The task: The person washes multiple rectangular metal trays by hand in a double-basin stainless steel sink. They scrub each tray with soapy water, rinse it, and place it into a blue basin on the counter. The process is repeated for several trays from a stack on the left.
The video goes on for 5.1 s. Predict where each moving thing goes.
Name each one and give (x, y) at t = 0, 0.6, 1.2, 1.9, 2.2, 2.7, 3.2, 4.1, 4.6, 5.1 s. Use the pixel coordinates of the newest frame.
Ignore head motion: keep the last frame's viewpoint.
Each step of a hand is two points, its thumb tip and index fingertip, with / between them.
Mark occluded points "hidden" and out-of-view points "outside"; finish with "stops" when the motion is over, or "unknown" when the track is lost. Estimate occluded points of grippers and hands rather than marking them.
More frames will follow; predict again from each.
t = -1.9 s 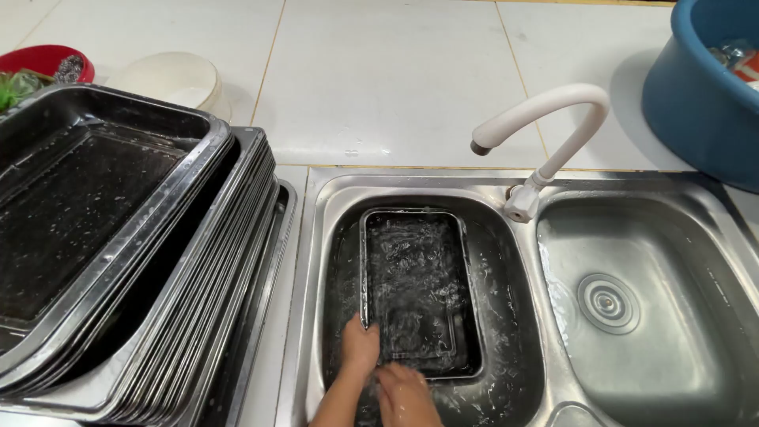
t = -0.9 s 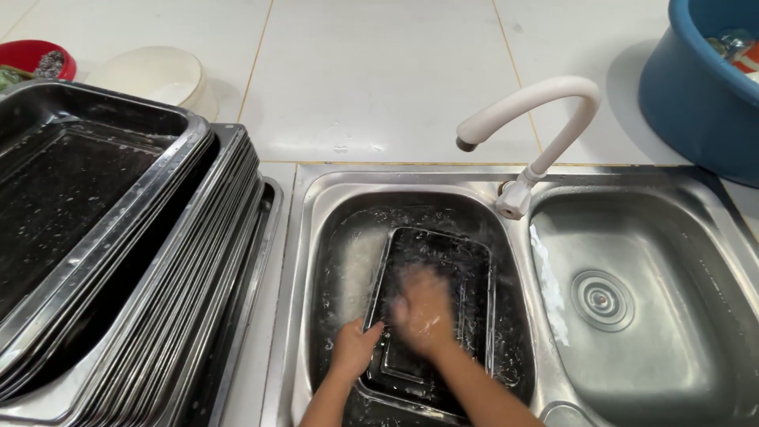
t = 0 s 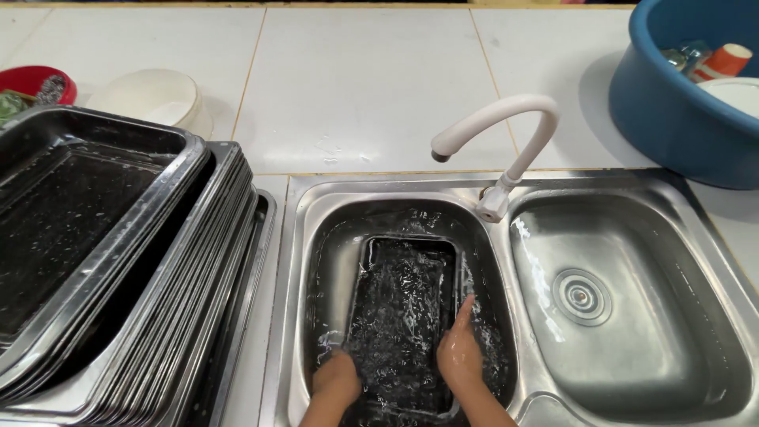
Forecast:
dark rectangular metal tray: (401, 326) (403, 332) (496, 365) (632, 313) (572, 302) (582, 279) (576, 293) stops
dark rectangular metal tray: (59, 231) (59, 231) (59, 231) (59, 231) (59, 231) (77, 216) (89, 210) (332, 243) (406, 299) (429, 310)
left hand: (352, 379)/(335, 358) (368, 371)/(352, 340) outside/(538, 372) (257, 323)/(248, 302) (124, 303)/(107, 291) outside outside (256, 329)/(241, 318) (397, 366)/(388, 361) (378, 363)/(373, 353)
right hand: (449, 335)/(477, 295) (437, 336)/(446, 323) (469, 349)/(461, 334) (603, 339)/(611, 332) (594, 327)/(605, 321) (520, 280)/(528, 267) (343, 289)/(337, 276) (367, 313)/(379, 270) (420, 350)/(433, 320) (383, 344)/(385, 308)

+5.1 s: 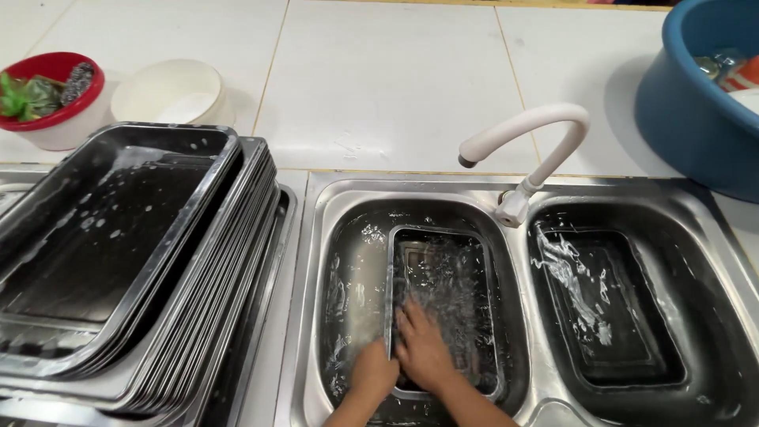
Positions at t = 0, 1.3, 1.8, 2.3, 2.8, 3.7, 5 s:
dark rectangular metal tray: (442, 311) (426, 299) (431, 302) (412, 302) (405, 326) (444, 316) (649, 302)
left hand: (391, 361)/(386, 351) (382, 331)/(376, 327) (384, 320)/(371, 315) (366, 327)/(351, 313) (382, 377)/(347, 328) (387, 376)/(391, 374) (299, 352)/(299, 338)
right hand: (397, 344)/(400, 308) (410, 276)/(427, 247) (409, 301)/(424, 271) (423, 367)/(433, 347) (457, 373)/(463, 345) (488, 366)/(492, 355) (719, 356)/(737, 338)

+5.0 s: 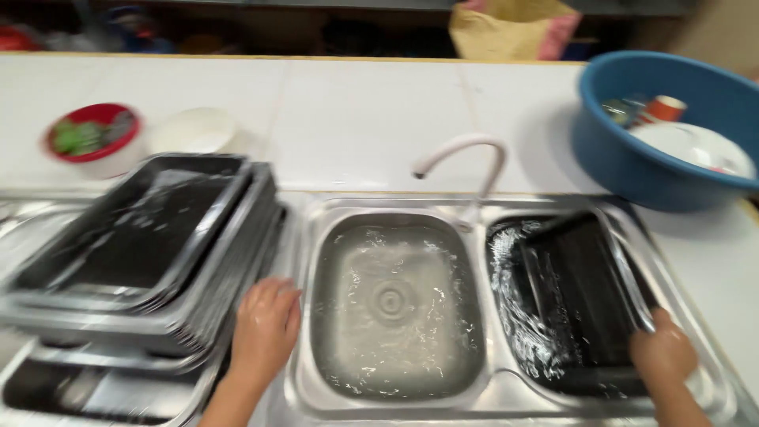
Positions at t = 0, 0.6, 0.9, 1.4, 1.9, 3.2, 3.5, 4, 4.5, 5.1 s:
dark rectangular metal tray: (584, 291) (539, 274) (558, 298) stops
dark rectangular metal tray: (136, 228) (136, 228) (168, 218) (165, 221) (209, 204) (414, 305) (398, 307) (396, 313) (416, 309) (412, 318)
left hand: (295, 303)/(295, 293) (114, 262)/(102, 258) (76, 261)/(51, 257) (77, 247)/(70, 238) (114, 228)/(102, 223) (388, 330)/(376, 325) (368, 328)/(359, 325) (360, 314)/(350, 322) (379, 311)/(373, 305) (377, 320)/(379, 316)
right hand: (641, 333)/(654, 317) (522, 298)/(529, 278) (348, 262)/(350, 238) (184, 239)/(208, 218) (243, 226)/(269, 183) (433, 315)/(445, 270) (430, 317)/(436, 278) (435, 331)/(450, 297) (394, 320)/(401, 294) (395, 287)/(405, 266)

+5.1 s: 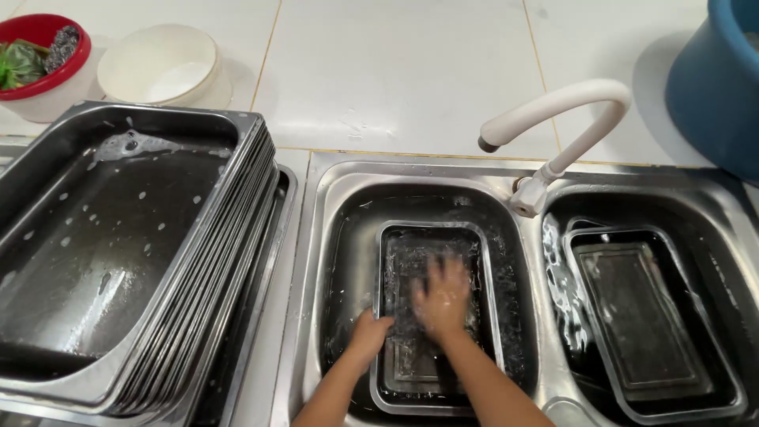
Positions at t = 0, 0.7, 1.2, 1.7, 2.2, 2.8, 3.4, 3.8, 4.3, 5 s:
dark rectangular metal tray: (434, 318) (429, 307) (426, 312) (426, 307) (410, 296) (418, 290) (437, 324) (431, 344) (456, 378) (690, 361)
left hand: (392, 318)/(394, 312) (388, 297)/(395, 308) (384, 294)/(396, 308) (385, 308)/(386, 324) (382, 319)/(384, 315) (388, 324)/(375, 329) (379, 368)/(370, 338) (378, 391)/(366, 373) (434, 370)/(418, 377) (497, 348)/(482, 319)
right hand: (418, 283)/(431, 256) (386, 289)/(388, 255) (393, 296)/(401, 260) (394, 298)/(400, 270) (417, 370)/(415, 362) (387, 318)/(387, 282) (488, 363)/(509, 319) (479, 363)/(497, 334) (468, 382)/(467, 362) (614, 385)/(586, 360)

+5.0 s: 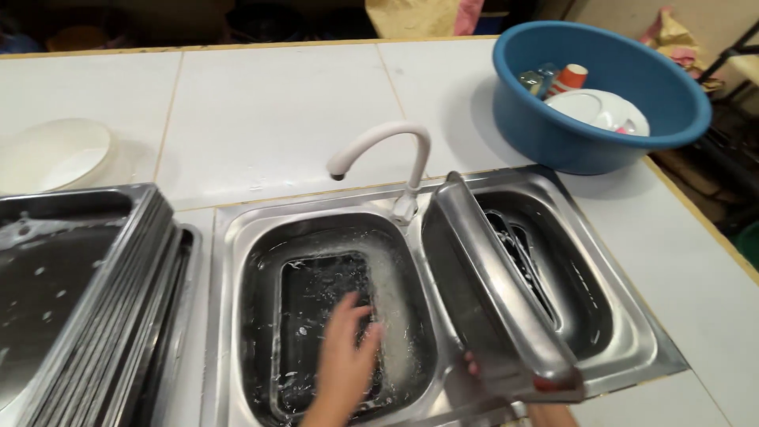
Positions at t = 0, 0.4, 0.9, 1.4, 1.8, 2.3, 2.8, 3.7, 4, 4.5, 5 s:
dark rectangular metal tray: (504, 297) (491, 278) (483, 289) (501, 276) stops
dark rectangular metal tray: (326, 332) (326, 335) (330, 335) (332, 335) (326, 334) (323, 338) (345, 336) (331, 336) (345, 334) (353, 287) (377, 269)
dark rectangular metal tray: hidden hidden hidden hidden hidden hidden hidden hidden hidden (331, 362) (329, 333)
left hand: (375, 330)/(364, 311) (296, 359)/(273, 340) (292, 365)/(271, 363) (291, 355)/(278, 359) (293, 357)/(278, 353) (286, 363)/(282, 356) (306, 349)/(297, 348) (298, 362)/(279, 339) (304, 367)/(285, 351) (310, 364)/(295, 346) (288, 375)/(277, 365)
right hand: (495, 341)/(476, 329) (520, 324)/(512, 310) (521, 308)/(527, 298) (410, 307)/(412, 281) (317, 350)/(321, 314) (343, 336)/(341, 303) (319, 371)/(312, 341) (384, 358)/(383, 315) (391, 341)/(400, 320) (402, 308)/(401, 294) (465, 314)/(464, 313)

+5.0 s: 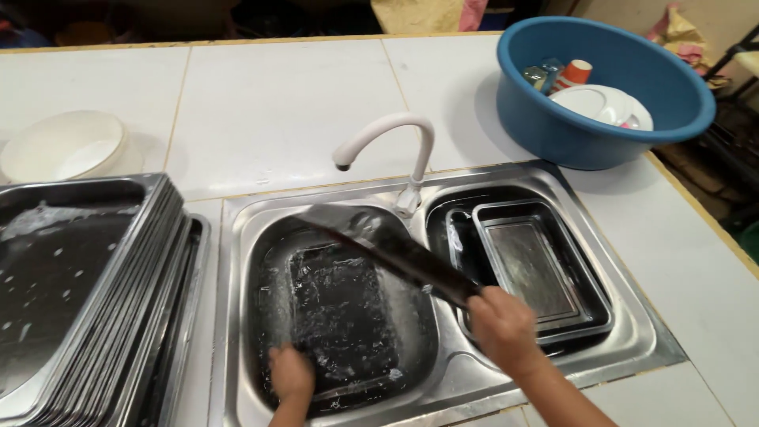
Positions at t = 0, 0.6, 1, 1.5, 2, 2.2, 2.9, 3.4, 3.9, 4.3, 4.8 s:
dark rectangular metal tray: (391, 255) (553, 258) (534, 276) (522, 274) stops
dark rectangular metal tray: (342, 320) (354, 321) (357, 318) (360, 318) (348, 300) (350, 305) (358, 316) (360, 315) (359, 308) (357, 309) (353, 325)
left hand: (301, 359)/(291, 349) (313, 354)/(298, 352) (316, 354)/(299, 349) (326, 351)/(312, 351) (330, 326)/(320, 315) (337, 330)/(327, 324) (329, 342)/(320, 343) (318, 334)/(320, 335) (326, 335)/(320, 351) (328, 343)/(314, 350) (321, 361)/(312, 368)
right hand: (476, 301)/(475, 299) (605, 294)/(614, 284) (576, 301)/(593, 288) (441, 307)/(454, 277) (378, 343)/(392, 317) (371, 346)/(381, 320) (383, 337)/(391, 300) (331, 346)/(327, 314) (330, 321)/(331, 292) (331, 351)/(329, 318) (390, 335)/(404, 307)

